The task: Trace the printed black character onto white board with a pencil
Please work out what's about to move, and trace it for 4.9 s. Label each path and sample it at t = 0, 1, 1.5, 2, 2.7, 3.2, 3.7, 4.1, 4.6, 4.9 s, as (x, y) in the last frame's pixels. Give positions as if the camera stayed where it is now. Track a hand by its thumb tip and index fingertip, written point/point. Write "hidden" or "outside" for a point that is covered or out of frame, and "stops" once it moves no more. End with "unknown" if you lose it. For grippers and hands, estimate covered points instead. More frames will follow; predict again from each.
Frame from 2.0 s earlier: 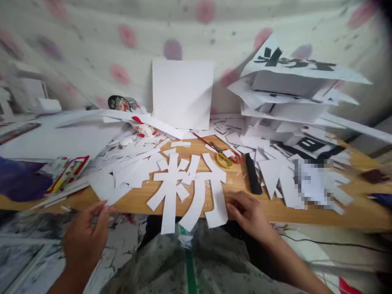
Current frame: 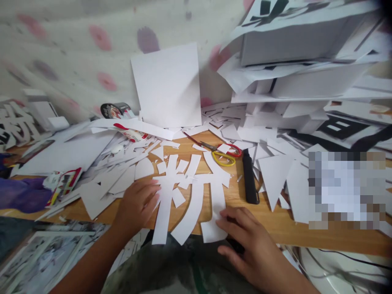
left hand: (157, 194)/(161, 191) (186, 178)/(191, 176) (176, 180)/(193, 180) stops
right hand: (225, 241)/(216, 224) (212, 192)/(211, 189) (200, 184)/(194, 183) (194, 185)/(193, 184) (194, 184)/(196, 188) (196, 185)/(192, 184) (199, 180)/(195, 182) (198, 184)/(199, 190) (197, 183)/(192, 183) (196, 183)/(193, 185)

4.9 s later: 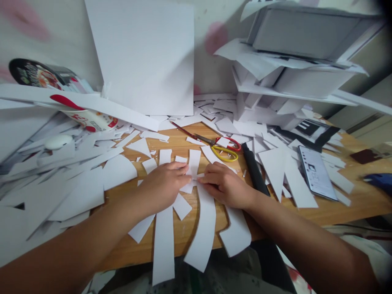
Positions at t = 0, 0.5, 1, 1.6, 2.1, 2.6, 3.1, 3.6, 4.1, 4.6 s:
left hand: (175, 180)/(191, 180) (190, 179)/(189, 178) (188, 176)/(187, 180) (187, 174)/(186, 181) (182, 168)/(183, 172) (188, 165)/(185, 174) (195, 170)/(196, 174) (190, 170)/(195, 175) (186, 176)/(193, 183) (184, 179)/(190, 185)
right hand: (204, 184)/(198, 187) (205, 180)/(198, 181) (201, 177)/(194, 180) (203, 179)/(196, 182) (203, 181)/(197, 184) (203, 171)/(196, 170) (205, 173)/(202, 178) (229, 147)/(221, 146) (203, 176)/(197, 182) (204, 177)/(193, 183)

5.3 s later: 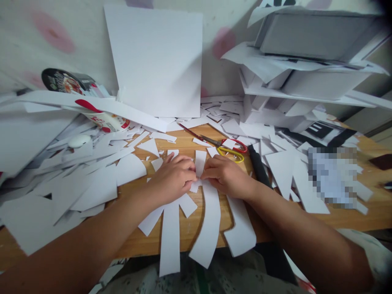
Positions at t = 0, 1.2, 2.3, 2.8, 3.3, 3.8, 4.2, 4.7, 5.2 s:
left hand: (191, 180)/(195, 185) (191, 177)/(198, 182) (194, 185)/(193, 172) (196, 191)/(197, 177) (196, 192)/(197, 182) (193, 189)/(199, 184) (192, 185)/(197, 185) (190, 179)/(192, 186) (189, 181)/(191, 187)
right hand: (208, 176)/(198, 181) (217, 175)/(209, 181) (217, 186)/(209, 179) (218, 186)/(212, 183) (218, 185)/(204, 184) (216, 181)/(205, 184) (214, 179)/(209, 186) (205, 177)/(200, 183) (206, 176)/(199, 183)

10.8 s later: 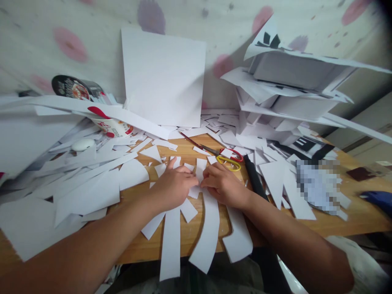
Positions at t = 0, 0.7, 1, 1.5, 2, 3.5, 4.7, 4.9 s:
left hand: (184, 185)/(195, 190) (182, 186)/(196, 190) (183, 186)/(195, 190) (182, 185)/(194, 190) (180, 187)/(199, 189) (183, 187)/(199, 190) (188, 173)/(191, 179) (190, 180)/(191, 180)
right hand: (207, 184)/(200, 190) (207, 183)/(200, 188) (204, 183)/(198, 188) (204, 183)/(198, 187) (219, 167)/(213, 169) (215, 190)/(203, 194) (216, 175)/(217, 177) (214, 187)/(212, 182)

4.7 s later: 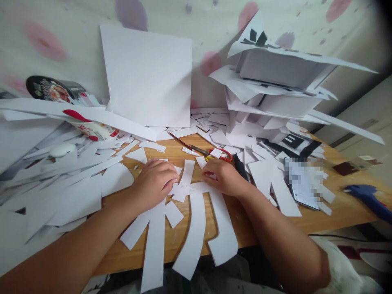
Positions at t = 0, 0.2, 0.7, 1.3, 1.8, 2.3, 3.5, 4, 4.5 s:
left hand: (174, 177)/(178, 182) (177, 183)/(178, 183) (181, 196)/(181, 184) (176, 180)/(177, 177) stops
right hand: (203, 177)/(204, 179) (201, 189)/(200, 184) (207, 193)/(199, 186) (208, 192)/(202, 187) (206, 194)/(202, 189) (209, 176)/(214, 168) (218, 169)/(215, 167) (223, 166)/(223, 169) (217, 167)/(219, 170)

